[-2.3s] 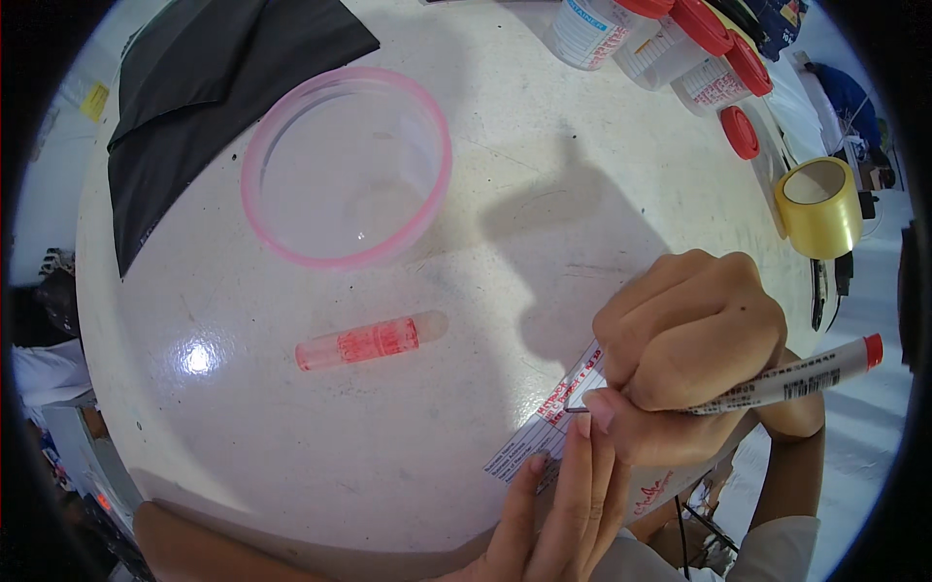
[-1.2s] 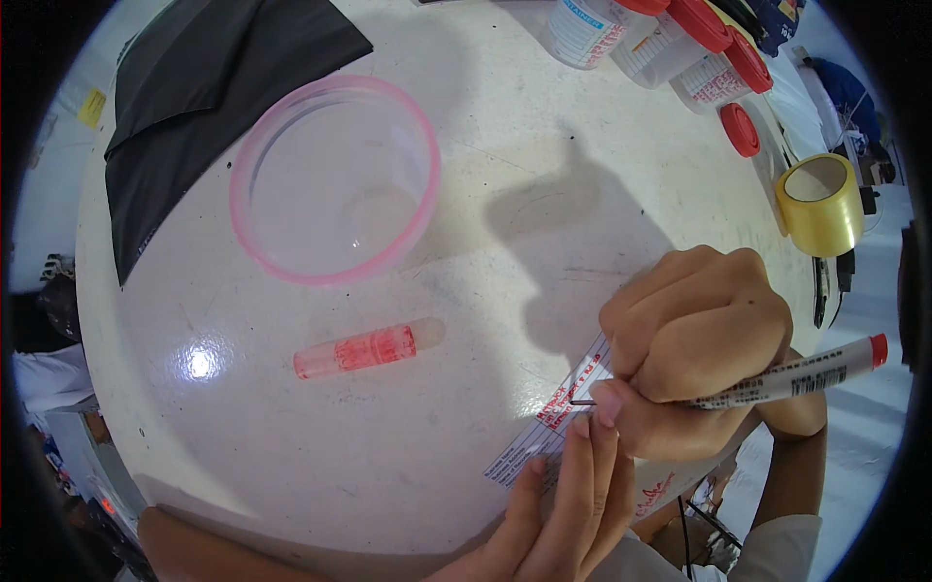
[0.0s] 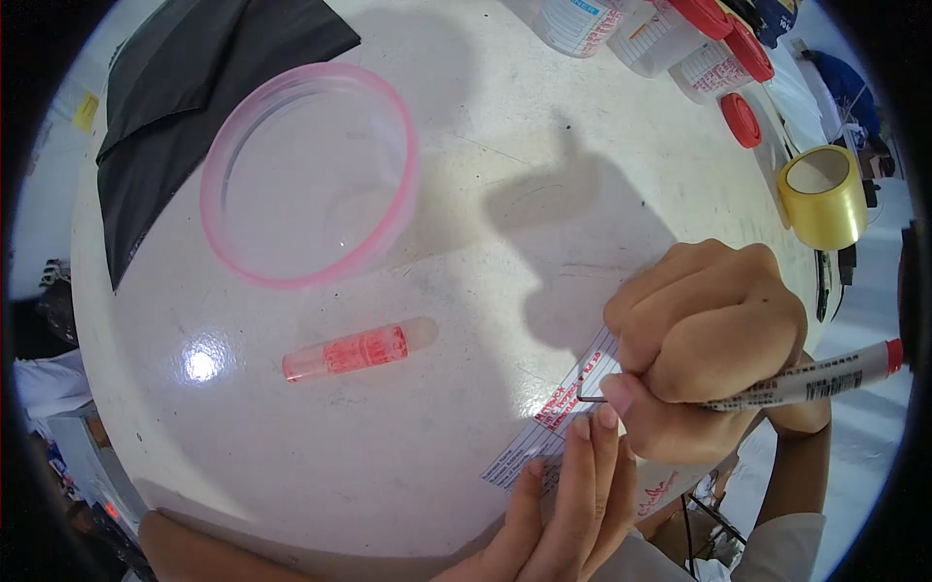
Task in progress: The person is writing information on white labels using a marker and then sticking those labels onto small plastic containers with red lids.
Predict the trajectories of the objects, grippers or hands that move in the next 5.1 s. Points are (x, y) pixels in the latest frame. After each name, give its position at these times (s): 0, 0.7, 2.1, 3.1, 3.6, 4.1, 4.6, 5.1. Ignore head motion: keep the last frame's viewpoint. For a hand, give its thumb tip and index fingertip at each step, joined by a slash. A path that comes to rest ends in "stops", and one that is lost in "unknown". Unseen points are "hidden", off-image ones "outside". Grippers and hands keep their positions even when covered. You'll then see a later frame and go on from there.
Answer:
white marker with red end: (754, 393) (756, 356) (758, 365) hidden (752, 353) (761, 357) (764, 330) (756, 331)
right hand: (607, 372)/(688, 380) (621, 346)/(701, 348) (589, 357)/(670, 364) unknown

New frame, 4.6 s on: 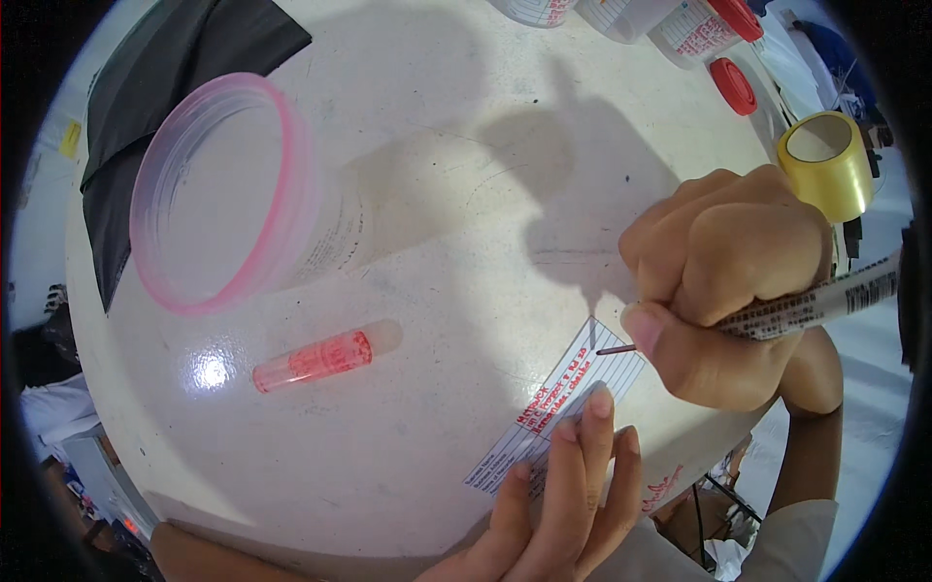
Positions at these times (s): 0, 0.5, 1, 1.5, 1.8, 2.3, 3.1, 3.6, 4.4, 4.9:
white marker with red end: (772, 317) (763, 318) (760, 319) (785, 174) (779, 203) (756, 226) (728, 377) (720, 396) (724, 402) (735, 396)
left hand: (572, 497)/(604, 439) (578, 496)/(602, 440) (582, 494)/(610, 436) (580, 498)/(606, 440) (567, 525)/(593, 467) (582, 518)/(596, 457) (576, 521)/(592, 455) (576, 513)/(590, 452) (576, 517)/(589, 457) (570, 497)/(596, 445)
right hand: (637, 302)/(719, 309) (638, 310)/(717, 312) (632, 305)/(708, 313) (737, 165)/(769, 147) (700, 218)/(729, 187) (655, 279)/(684, 219) (567, 388)/(646, 390) (553, 403)/(648, 398) (554, 395)/(646, 393) (561, 394)/(663, 389)

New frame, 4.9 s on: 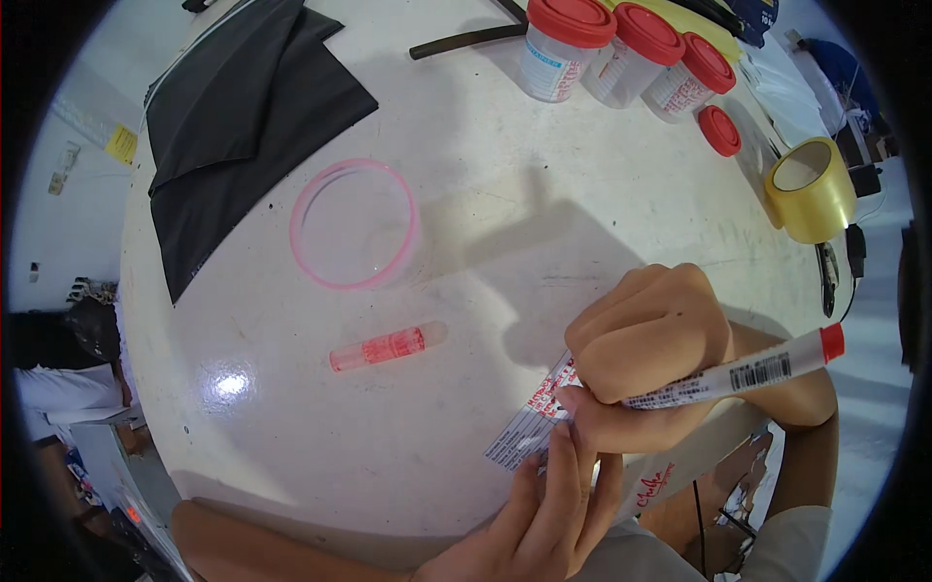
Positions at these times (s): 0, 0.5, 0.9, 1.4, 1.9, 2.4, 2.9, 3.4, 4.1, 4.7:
left hand: (575, 485)/(598, 439) (570, 494)/(595, 444) (580, 488)/(595, 438) (582, 498)/(599, 445) (578, 491)/(596, 442) (575, 496)/(595, 448) (582, 504)/(600, 447) (578, 497)/(596, 445) (575, 493)/(598, 443) (571, 485)/(590, 442)
right hand: (566, 381)/(643, 379) (563, 381)/(633, 382) (567, 380)/(631, 381) (572, 376)/(637, 380) (566, 382)/(632, 386) (574, 376)/(649, 378) (574, 382)/(649, 385) (574, 379)/(660, 374) (572, 373)/(652, 375) (581, 369)/(660, 371)

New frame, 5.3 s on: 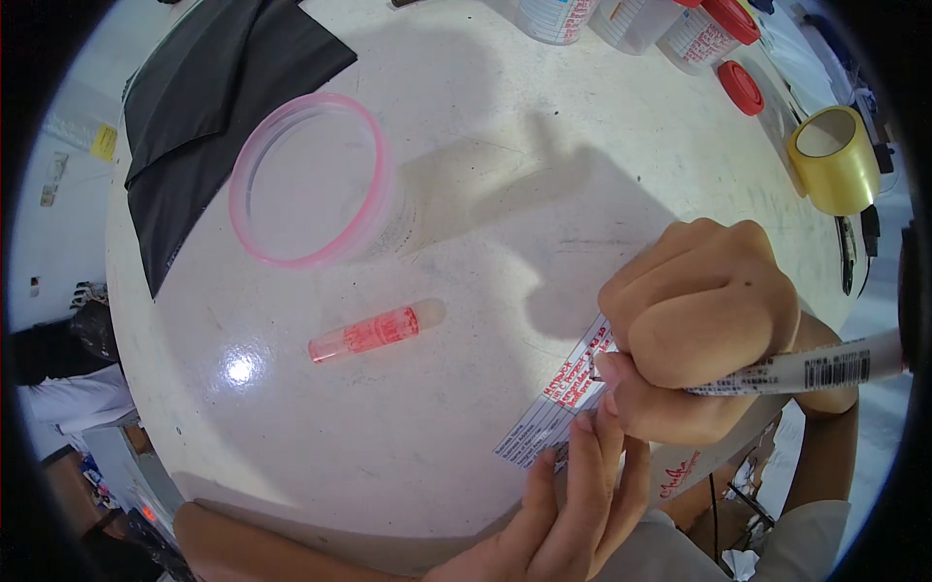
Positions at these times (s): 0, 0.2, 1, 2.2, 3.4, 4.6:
white marker with red end: (763, 374) (763, 367) (703, 377) (749, 364) (745, 380) (751, 374)
left hand: (589, 481)/(613, 429) (591, 489)/(618, 436) (594, 508)/(608, 444) (564, 470)/(601, 424) (560, 482)/(594, 435) (554, 488)/(602, 439)
right hand: (610, 350)/(699, 353) (608, 348)/(695, 353) (584, 451)/(631, 415) (608, 374)/(680, 375) (611, 371)/(687, 373) (624, 361)/(701, 367)

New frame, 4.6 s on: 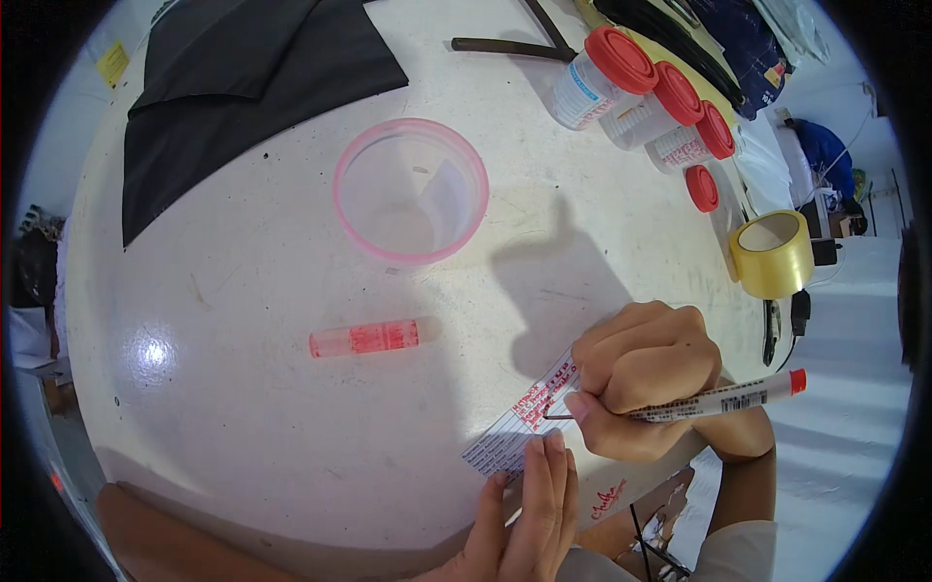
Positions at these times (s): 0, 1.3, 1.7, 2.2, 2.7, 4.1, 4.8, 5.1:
white marker with red end: (681, 407) (694, 384) (690, 400) (693, 402) (695, 402) (678, 421) (679, 426) (682, 416)
left hand: (504, 503)/(549, 460) (519, 502)/(548, 454) (533, 494)/(554, 443) (535, 494)/(556, 443) (524, 507)/(552, 456) (527, 521)/(554, 466) stops
right hand: (574, 394)/(641, 400) (581, 382)/(650, 388) (582, 387)/(650, 392) (582, 388)/(653, 391) (586, 383)/(655, 392) (570, 409)/(631, 418) (570, 407)/(638, 414) (577, 402)/(642, 408)

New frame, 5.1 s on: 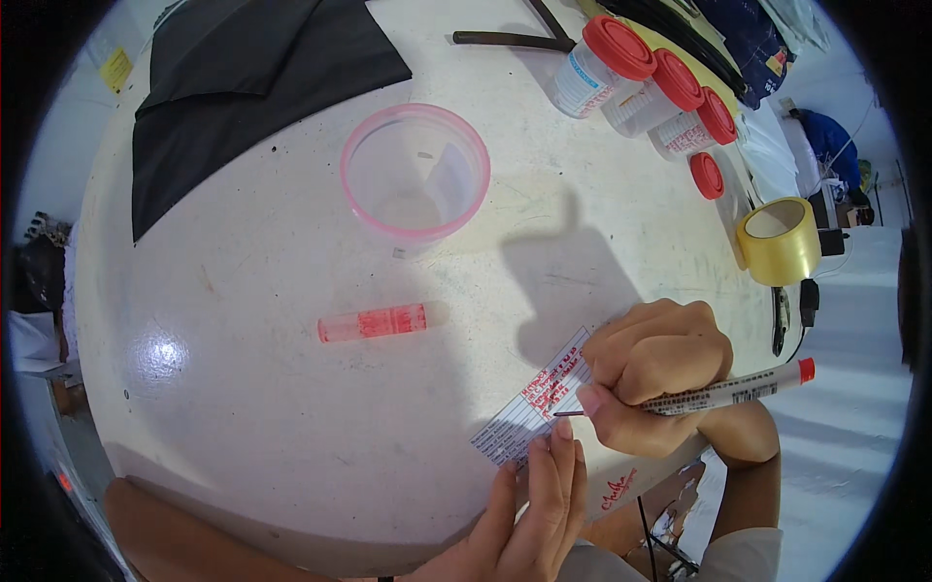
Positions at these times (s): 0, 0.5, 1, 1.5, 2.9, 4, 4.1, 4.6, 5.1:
white marker with red end: (690, 400) (690, 407) (688, 407) (695, 400) (696, 396) (676, 407) (668, 403) (666, 403) (688, 415)
left hand: (537, 507)/(561, 448) (525, 497)/(555, 446) (511, 497)/(557, 450) (519, 499)/(556, 448) (538, 507)/(565, 445) (535, 530)/(555, 464) (537, 522)/(555, 457) (537, 529)/(557, 464) (538, 521)/(565, 460)
right hand: (585, 387)/(650, 392) (586, 381)/(650, 389) (584, 388)/(647, 398) (589, 387)/(653, 394) (594, 377)/(655, 389) (578, 444)/(631, 417) (563, 446)/(615, 418) (558, 467)/(607, 425) (567, 412)/(635, 417)

